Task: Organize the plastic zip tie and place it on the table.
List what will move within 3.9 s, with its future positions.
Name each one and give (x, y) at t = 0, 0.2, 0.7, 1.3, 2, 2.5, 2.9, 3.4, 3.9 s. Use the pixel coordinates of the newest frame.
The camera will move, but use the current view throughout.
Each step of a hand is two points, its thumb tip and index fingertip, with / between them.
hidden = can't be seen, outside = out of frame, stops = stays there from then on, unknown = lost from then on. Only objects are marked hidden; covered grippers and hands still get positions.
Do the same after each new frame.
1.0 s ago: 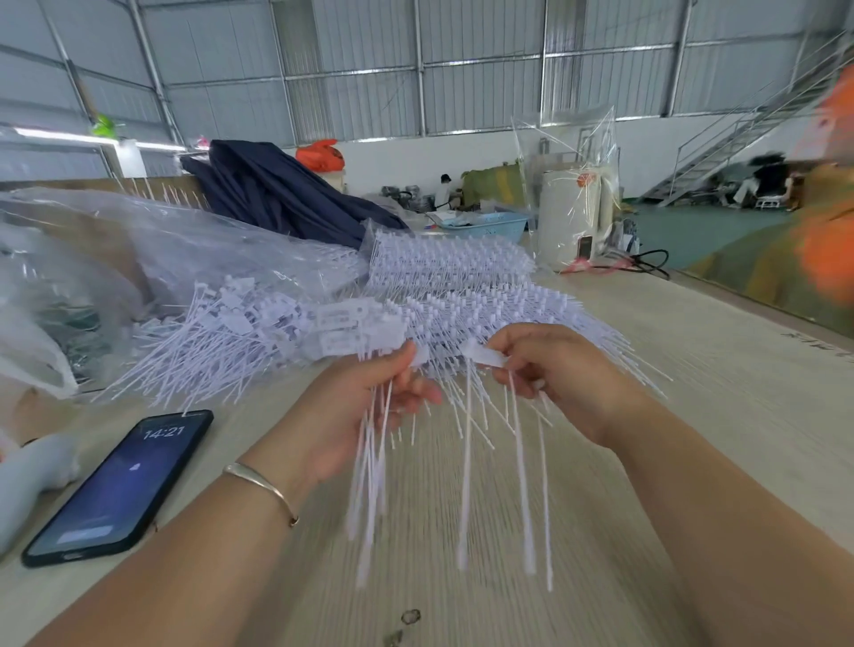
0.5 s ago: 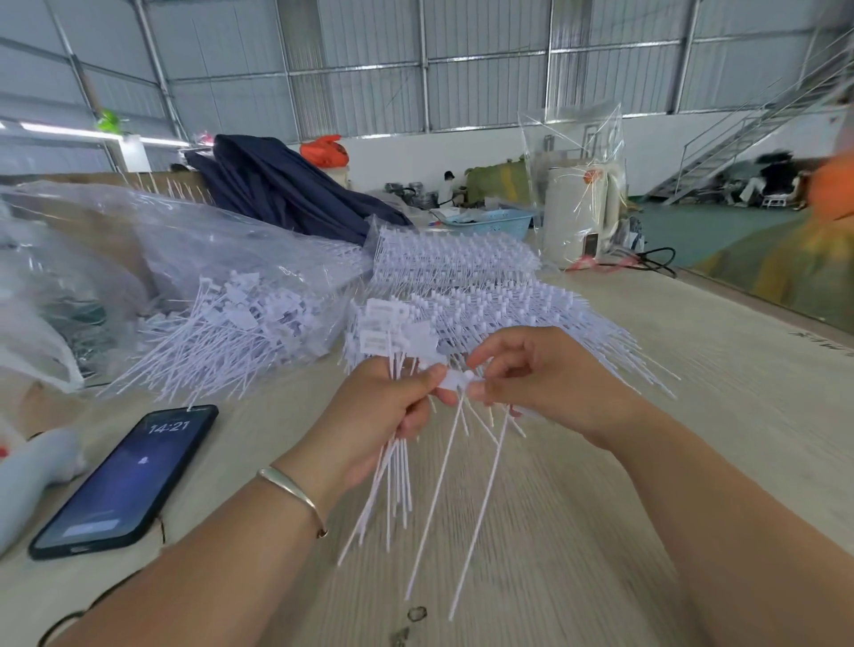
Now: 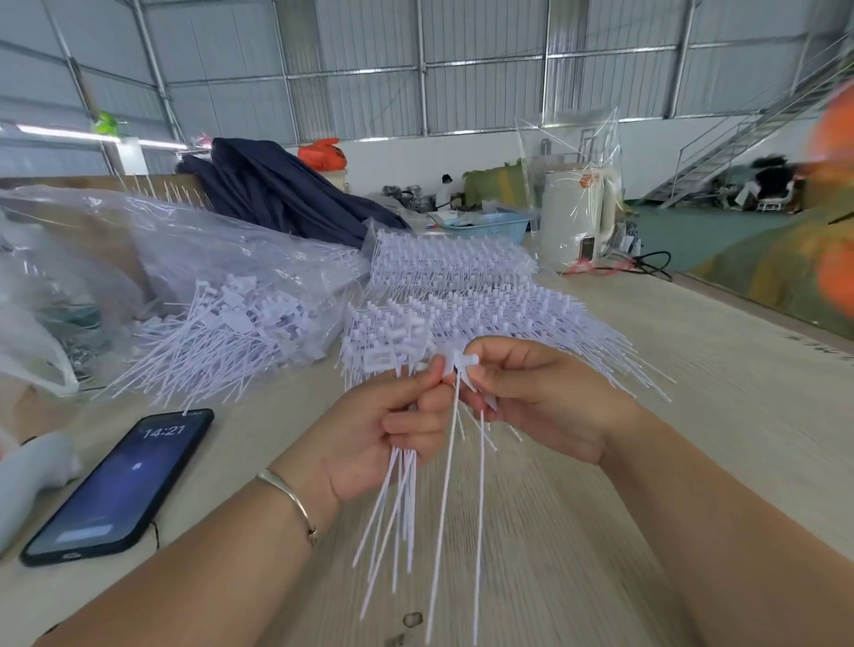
bundle of white zip ties: (402, 414) (403, 410) (378, 409) (390, 410) (408, 419) (365, 413) (405, 417) (325, 323) (225, 301)
small strip of white zip ties: (467, 427) (475, 424) (549, 444) (459, 424) (451, 419) (516, 433) (431, 410) hidden hidden
left hand: (452, 361)/(443, 390) (454, 362)/(449, 389) (443, 414)/(430, 414) (450, 376)/(439, 391) (469, 365)/(449, 387) (436, 383)/(409, 403) (439, 347)/(469, 387) (379, 275)/(368, 312) (213, 308)/(201, 298)
right hand: (461, 372)/(459, 384) (467, 369)/(465, 384) (504, 383)/(512, 398) (472, 388)/(469, 366) (460, 382)/(459, 373) (503, 382)/(501, 377) (455, 361)/(462, 364) (455, 348)/(458, 324) (436, 391)/(426, 340)

